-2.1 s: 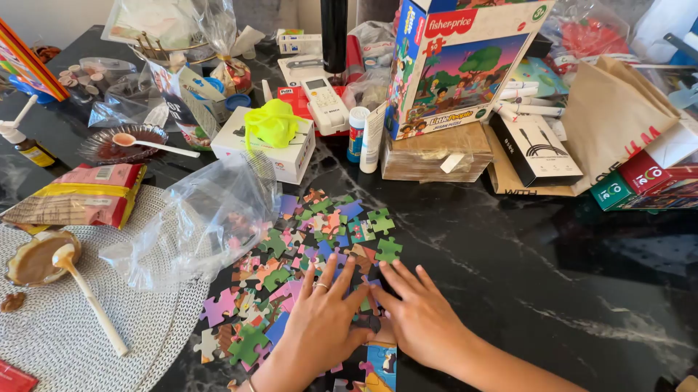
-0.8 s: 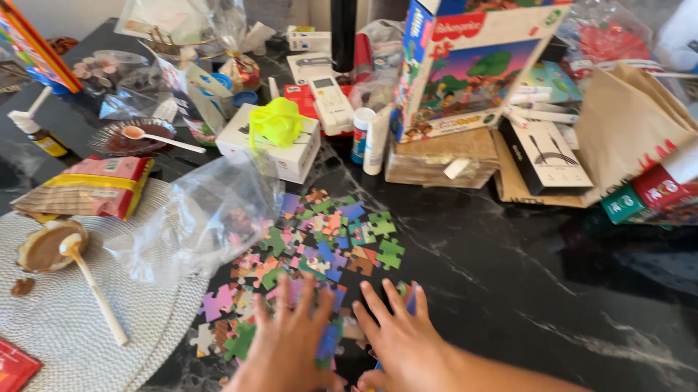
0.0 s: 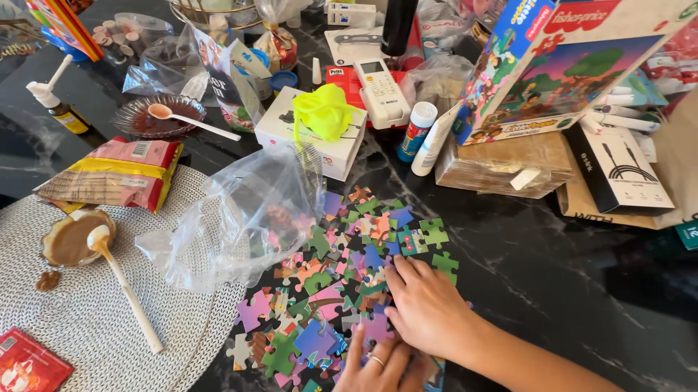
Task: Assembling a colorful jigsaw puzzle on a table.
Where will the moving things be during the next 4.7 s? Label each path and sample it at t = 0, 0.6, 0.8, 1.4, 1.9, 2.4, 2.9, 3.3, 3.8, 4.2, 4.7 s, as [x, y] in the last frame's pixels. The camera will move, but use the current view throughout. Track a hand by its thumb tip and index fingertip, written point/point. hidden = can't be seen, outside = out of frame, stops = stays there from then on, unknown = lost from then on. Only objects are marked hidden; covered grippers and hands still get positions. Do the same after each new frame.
brown and red puzzle piece: [426, 288] [420, 301] [417, 306] [411, 308] [415, 307] [468, 313] [551, 332] [564, 348] [556, 343] [549, 340] [549, 340]
left hand: [416, 370]/[414, 354] [430, 382]/[423, 374] outside/[438, 391] [381, 326]/[367, 307] [407, 362]/[390, 326] [453, 376]/[438, 314] [537, 384]/[519, 322] outside/[510, 318] outside/[481, 316] [392, 355]/[358, 284] [334, 309]/[319, 255]
right hand: [389, 312]/[391, 265] [412, 328]/[395, 279] [419, 323]/[408, 280] [414, 323]/[410, 288] [413, 331]/[415, 298] [455, 324]/[460, 310] [535, 340]/[542, 325] [575, 367]/[561, 331] [510, 365]/[491, 312] [408, 348]/[398, 296] [351, 309]/[340, 255]

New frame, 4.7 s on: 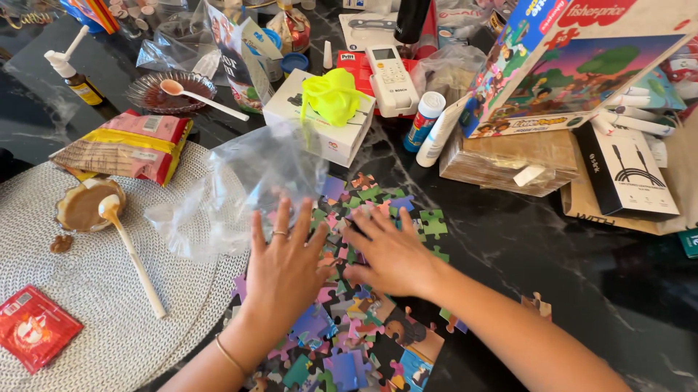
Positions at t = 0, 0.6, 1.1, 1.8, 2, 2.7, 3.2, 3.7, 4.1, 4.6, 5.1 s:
clear plastic bag: [245, 187] [182, 167] [198, 184] stops
tan and black puzzle piece: [426, 344] [426, 344] [426, 344] [426, 344] hidden hidden hidden hidden hidden hidden [482, 367]
left hand: [332, 274]/[322, 221] [277, 227]/[234, 185] [344, 344]/[326, 256] outside/[372, 292] [372, 382]/[363, 282] outside/[394, 316] outside/[393, 309] outside/[384, 316] outside/[377, 313] [383, 380]/[389, 329] outside/[457, 351]
right hand: [348, 276]/[342, 226] [331, 324]/[338, 259] [349, 372]/[354, 295] [377, 316]/[396, 248] [369, 331]/[385, 257] outside/[435, 357] outside/[430, 353] [408, 386]/[398, 323] [410, 375]/[401, 308] [420, 387]/[411, 344] [476, 376]/[492, 365]

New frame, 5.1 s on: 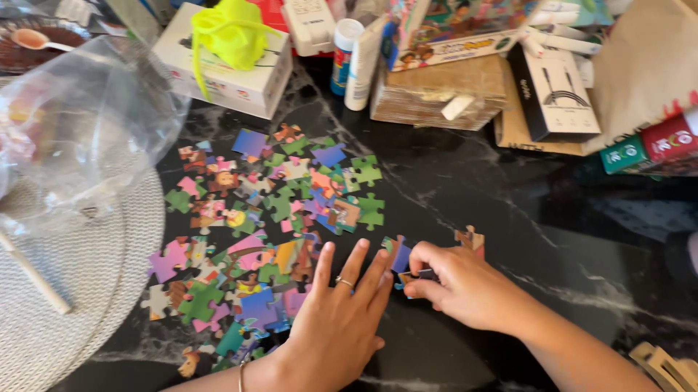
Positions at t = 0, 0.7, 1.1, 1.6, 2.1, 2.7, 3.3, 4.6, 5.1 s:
tan and black puzzle piece: [412, 281] [488, 280] [492, 258] [475, 296] [470, 302] hidden hidden hidden hidden
left hand: [378, 346]/[388, 270] [457, 292]/[477, 238] [461, 297]/[472, 248] [459, 296]/[473, 242] [440, 322]/[457, 257] [332, 306]/[320, 233] [285, 258]/[267, 194] [282, 259]/[266, 211] [276, 278]/[271, 214]
right hand: [408, 290]/[422, 278] [498, 281]/[496, 270] [496, 257]/[492, 250] [483, 295]/[476, 277] [471, 300]/[463, 269] [334, 276]/[332, 241] [283, 247]/[283, 193] [287, 234]/[287, 199] [305, 289]/[291, 228]

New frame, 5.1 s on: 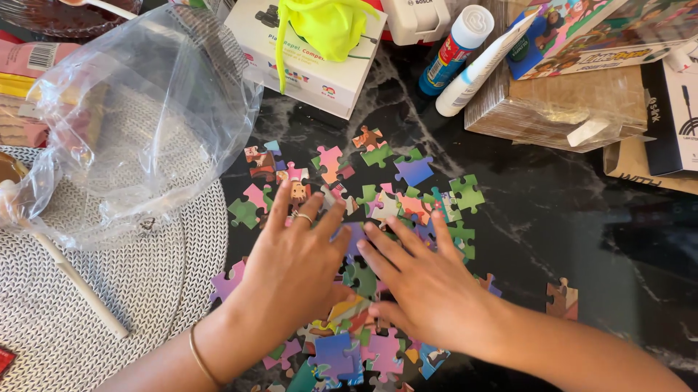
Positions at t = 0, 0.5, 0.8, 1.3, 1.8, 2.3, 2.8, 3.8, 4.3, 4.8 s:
blue and lilac puzzle piece: hidden hidden hidden hidden [426, 276] [426, 276] [472, 285] [516, 229] [521, 235] [534, 242]
teal and tan puzzle piece: hidden hidden hidden hidden [417, 302] [429, 332] stops
left hand: [346, 299]/[343, 224] [370, 323]/[379, 229] [374, 289]/[367, 221] [398, 283]/[407, 233] [414, 291]/[412, 244] [417, 284]/[428, 249] [458, 289]/[461, 270] [521, 249]/[499, 227] [522, 257]/[505, 230] [531, 267]/[513, 235]
right hand: [377, 313]/[364, 242] [402, 293]/[410, 221] [418, 303]/[429, 230] [404, 364]/[396, 299] [423, 363]/[426, 303] [445, 386]/[447, 331] [497, 312]/[494, 278] [517, 225]/[506, 193] [529, 249]/[525, 222] [540, 259]/[534, 228]

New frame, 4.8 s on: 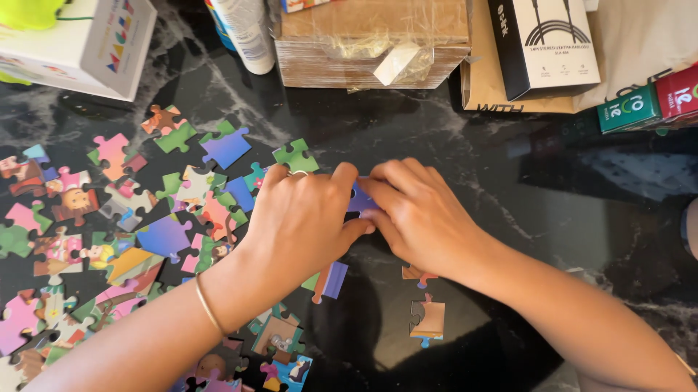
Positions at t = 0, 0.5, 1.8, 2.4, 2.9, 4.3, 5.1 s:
blue, brown and green striped puzzle piece: [327, 280] [330, 257] [398, 175] [398, 193] [354, 254] [362, 242] [362, 242]
blue and lilac puzzle piece: [361, 199] [366, 180] [362, 170] stops
left hand: [365, 227]/[335, 196] [319, 291]/[309, 251] [352, 215]/[361, 187] [341, 217]/[361, 183] [312, 317]/[330, 258] [360, 266]/[352, 176] [178, 287]/[147, 201]
right hand: [373, 217]/[360, 183] [338, 300]/[348, 244] [400, 166]/[387, 150] [402, 183]/[394, 177] [361, 251]/[362, 234] [363, 238]/[371, 173] [188, 286]/[168, 208]

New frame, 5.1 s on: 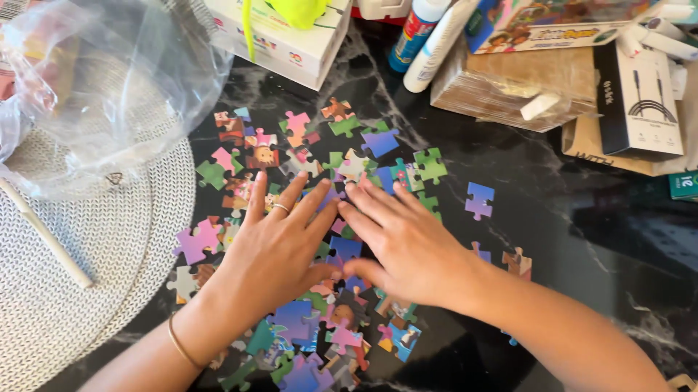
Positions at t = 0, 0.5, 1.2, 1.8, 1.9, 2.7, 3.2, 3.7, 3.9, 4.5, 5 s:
blue puzzle piece with green edge: [380, 139] [380, 139] [371, 148] [360, 158] [367, 159] [484, 317] [487, 317] [484, 320] stops
left hand: [335, 271]/[333, 196] [334, 236]/[326, 165] [340, 240]/[335, 173] [352, 248]/[336, 175] [361, 251]/[347, 177] [455, 363]/[469, 314] [463, 356]/[478, 316] [404, 315]/[421, 270] [365, 279]/[377, 233] [342, 224]/[352, 186] [330, 212]/[337, 191]
right hand: [350, 271]/[347, 205] [332, 226]/[346, 169] [365, 164]/[376, 119] [357, 172]/[376, 156] [363, 171]/[378, 157] [480, 321]/[483, 295] [502, 318]/[498, 304] [443, 286]/[441, 263] [402, 260]/[402, 236] [369, 241]/[366, 198] [369, 236]/[366, 200]

